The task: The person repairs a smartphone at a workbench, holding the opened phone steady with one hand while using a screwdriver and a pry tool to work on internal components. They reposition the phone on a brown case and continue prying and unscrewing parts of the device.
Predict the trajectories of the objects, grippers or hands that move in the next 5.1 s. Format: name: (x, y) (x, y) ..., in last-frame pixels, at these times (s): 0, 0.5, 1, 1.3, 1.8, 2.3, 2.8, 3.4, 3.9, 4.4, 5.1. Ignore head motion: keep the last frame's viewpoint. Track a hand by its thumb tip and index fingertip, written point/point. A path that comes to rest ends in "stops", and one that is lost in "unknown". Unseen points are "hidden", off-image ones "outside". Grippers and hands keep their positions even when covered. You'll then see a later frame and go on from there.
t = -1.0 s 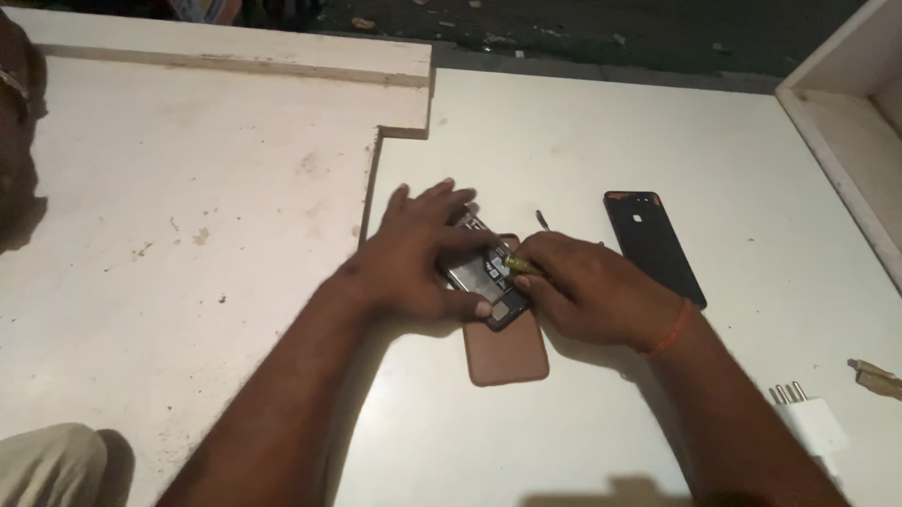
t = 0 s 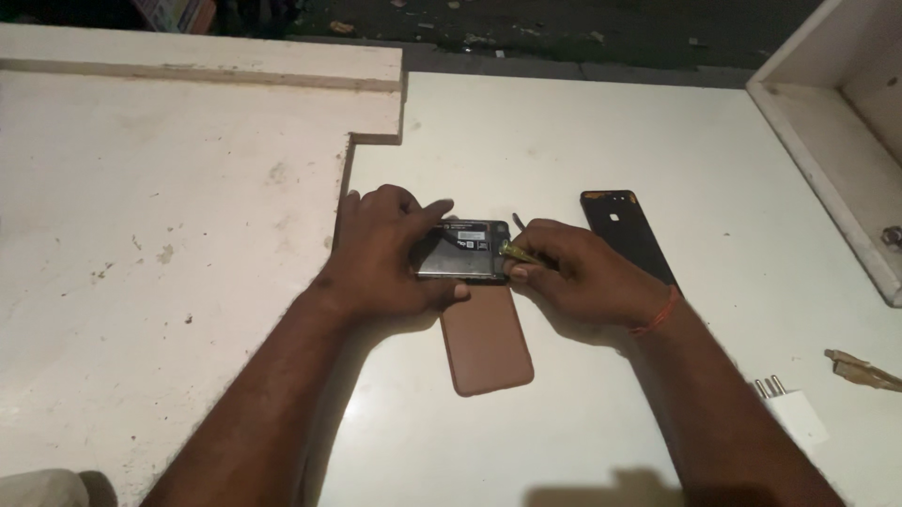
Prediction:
yellow-green screwdriver: (521, 255) (526, 254) (528, 266) (527, 265) (525, 265) (529, 265) (531, 264) (533, 265) (533, 263) (528, 266) (588, 233)
left hand: (459, 303)/(442, 212) (464, 302)/(449, 224) stops
right hand: (511, 269)/(518, 280) (521, 269)/(519, 274) (520, 282)/(522, 282) (521, 281)/(517, 281) (517, 285)/(515, 283) (517, 284)/(515, 280) (515, 279)/(514, 280) (522, 280)/(516, 278) (517, 277)/(512, 277) (518, 283)/(513, 276) (608, 171)/(571, 194)

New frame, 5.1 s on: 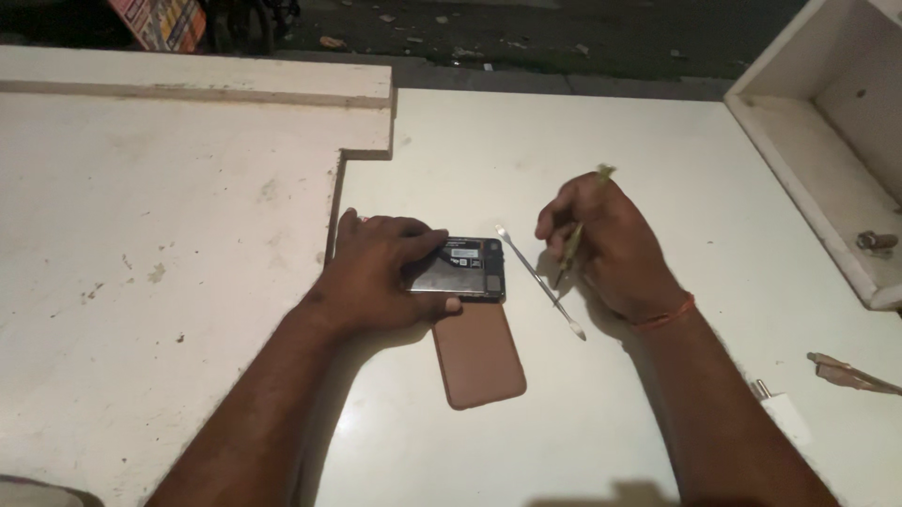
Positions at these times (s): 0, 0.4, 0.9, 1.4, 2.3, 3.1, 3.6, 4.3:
yellow-green screwdriver: (574, 242) (571, 241) (559, 228) (546, 238) (542, 240) (537, 244) (535, 236) (532, 237)
right hand: (591, 182)/(556, 205) (593, 185)/(557, 225) (579, 198)/(580, 167) (553, 215)/(557, 186) (546, 219)/(551, 192) (539, 223)/(543, 195) (517, 257)/(518, 202) (506, 257)/(512, 204)

